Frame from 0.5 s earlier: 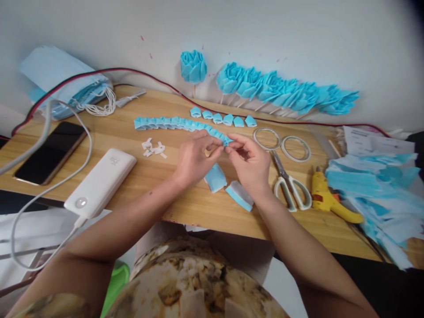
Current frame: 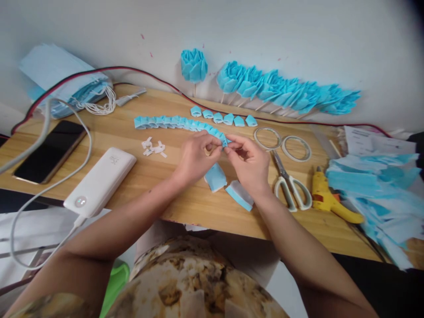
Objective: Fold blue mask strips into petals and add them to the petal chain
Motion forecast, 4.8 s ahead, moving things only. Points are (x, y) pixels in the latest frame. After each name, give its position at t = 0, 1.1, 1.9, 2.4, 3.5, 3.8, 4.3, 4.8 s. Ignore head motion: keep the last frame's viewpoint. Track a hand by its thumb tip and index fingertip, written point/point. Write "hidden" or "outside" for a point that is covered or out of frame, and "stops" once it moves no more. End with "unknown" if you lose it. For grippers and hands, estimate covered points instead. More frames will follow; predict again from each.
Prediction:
folded blue mask petal: (224, 141) (235, 137) (238, 134) (260, 123) (241, 153) stops
left hand: (215, 148)/(220, 151) (190, 121)/(191, 128) (143, 138)/(150, 139) (167, 134)/(181, 130) (226, 159)/(229, 157) (229, 159)/(228, 157) (228, 159)/(229, 157) (221, 156)/(228, 158)
right hand: (227, 148)/(225, 136) (238, 139)/(238, 132) (241, 137)/(242, 132) (261, 129)/(262, 124) (249, 153)/(248, 151) (248, 152)/(246, 150) (246, 152)/(244, 151) (244, 153)/(242, 150)

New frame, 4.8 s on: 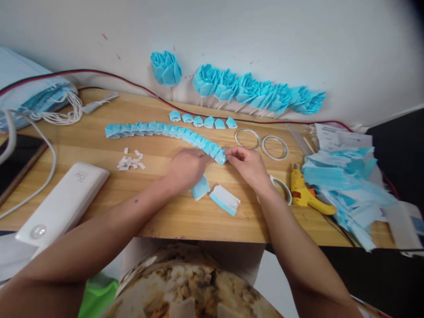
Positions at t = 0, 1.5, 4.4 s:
right hand: (226, 156)/(223, 154) (240, 156)/(228, 149) (210, 267)/(162, 255)

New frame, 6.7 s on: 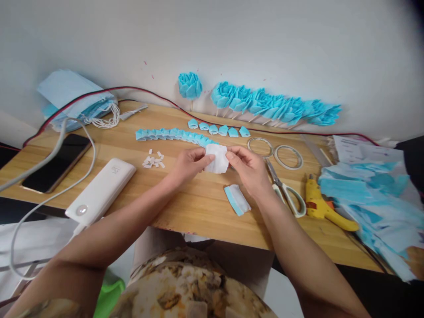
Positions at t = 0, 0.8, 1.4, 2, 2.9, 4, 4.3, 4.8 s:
blue and white mask square: (217, 159) (221, 167) (215, 166) (212, 159) (222, 157) (213, 168) (215, 164) (217, 162)
left hand: (216, 157)/(211, 164) (215, 155)/(209, 167) (211, 154)/(205, 166) (209, 148)/(203, 160) (217, 163)/(206, 170) (217, 155)/(211, 162) (208, 146)/(209, 151) (209, 147)/(209, 159)
right hand: (225, 153)/(222, 153) (231, 154)/(229, 162) (226, 152)/(225, 158) (227, 151)/(221, 157) (227, 152)/(227, 154) (224, 154)/(220, 152) (228, 153)/(225, 154) (231, 151)/(227, 154)

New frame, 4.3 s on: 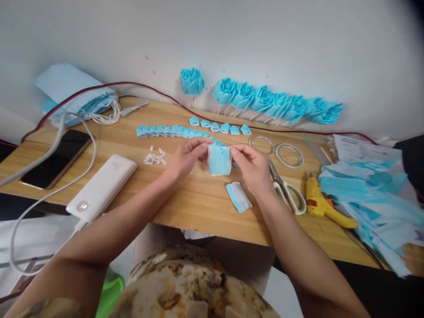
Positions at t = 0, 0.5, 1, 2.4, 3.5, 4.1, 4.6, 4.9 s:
blue and white mask square: (219, 160) (222, 158) (219, 161) (219, 153) (215, 156) (213, 153) (211, 150) (210, 149)
left hand: (210, 143)/(211, 148) (212, 143)/(211, 156) (214, 151)/(208, 160) (214, 144)/(209, 134) (211, 139)/(201, 156) (214, 148)/(207, 153) (209, 143)/(205, 149) (208, 142)/(205, 147)
right hand: (230, 150)/(227, 151) (233, 148)/(229, 151) (230, 150)/(226, 152) (224, 153)/(226, 156) (224, 154)/(225, 161) (221, 155)/(222, 163) (217, 162)/(214, 162) (217, 160)/(212, 155)

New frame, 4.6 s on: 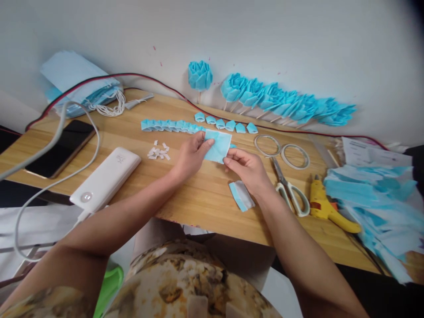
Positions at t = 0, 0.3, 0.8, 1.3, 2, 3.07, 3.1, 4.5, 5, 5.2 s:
blue and white mask square: (217, 147) (216, 146) (221, 154) (219, 156) (217, 158) (218, 159) (218, 159) (214, 150) (212, 152) (211, 152)
left hand: (216, 140)/(211, 146) (214, 138)/(211, 144) (223, 146)/(214, 152) (224, 142)/(213, 153) (222, 152)/(216, 156) (228, 153)/(220, 154) (227, 153)/(221, 153) (223, 148)/(221, 146) (219, 154)/(220, 140) (218, 155)/(219, 140)
right hand: (223, 159)/(220, 159) (223, 158)/(218, 153) (226, 152)/(230, 163) (225, 155)/(227, 165) (228, 157)/(226, 156) (232, 154)/(231, 158) (232, 154)/(231, 158) (235, 153)/(237, 158) stops

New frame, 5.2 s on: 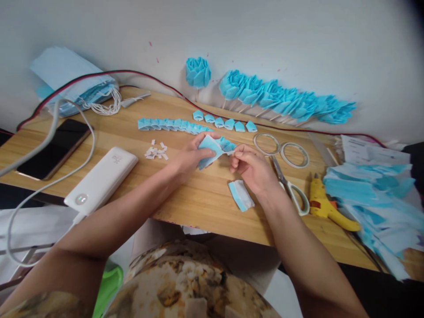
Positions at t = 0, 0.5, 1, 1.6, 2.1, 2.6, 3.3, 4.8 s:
blue and white mask square: (209, 151) (210, 149) (214, 158) (223, 148) (247, 221) (180, 197) (169, 177) (170, 174)
small white tape backing strip: (231, 153) (256, 142) (252, 132) (249, 121) (212, 145) (159, 148) hidden hidden
left hand: (217, 155)/(218, 139) (219, 147)/(216, 136) (227, 156)/(223, 134) (221, 155)/(218, 159) (223, 216)/(217, 221) (170, 200)/(162, 210) (155, 184)/(156, 192) (158, 178)/(159, 185)
right hand: (232, 155)/(235, 158) (259, 135)/(250, 143) (224, 154)/(230, 136) (238, 145)/(243, 127) (215, 146)/(216, 151) (162, 147)/(166, 158) stops

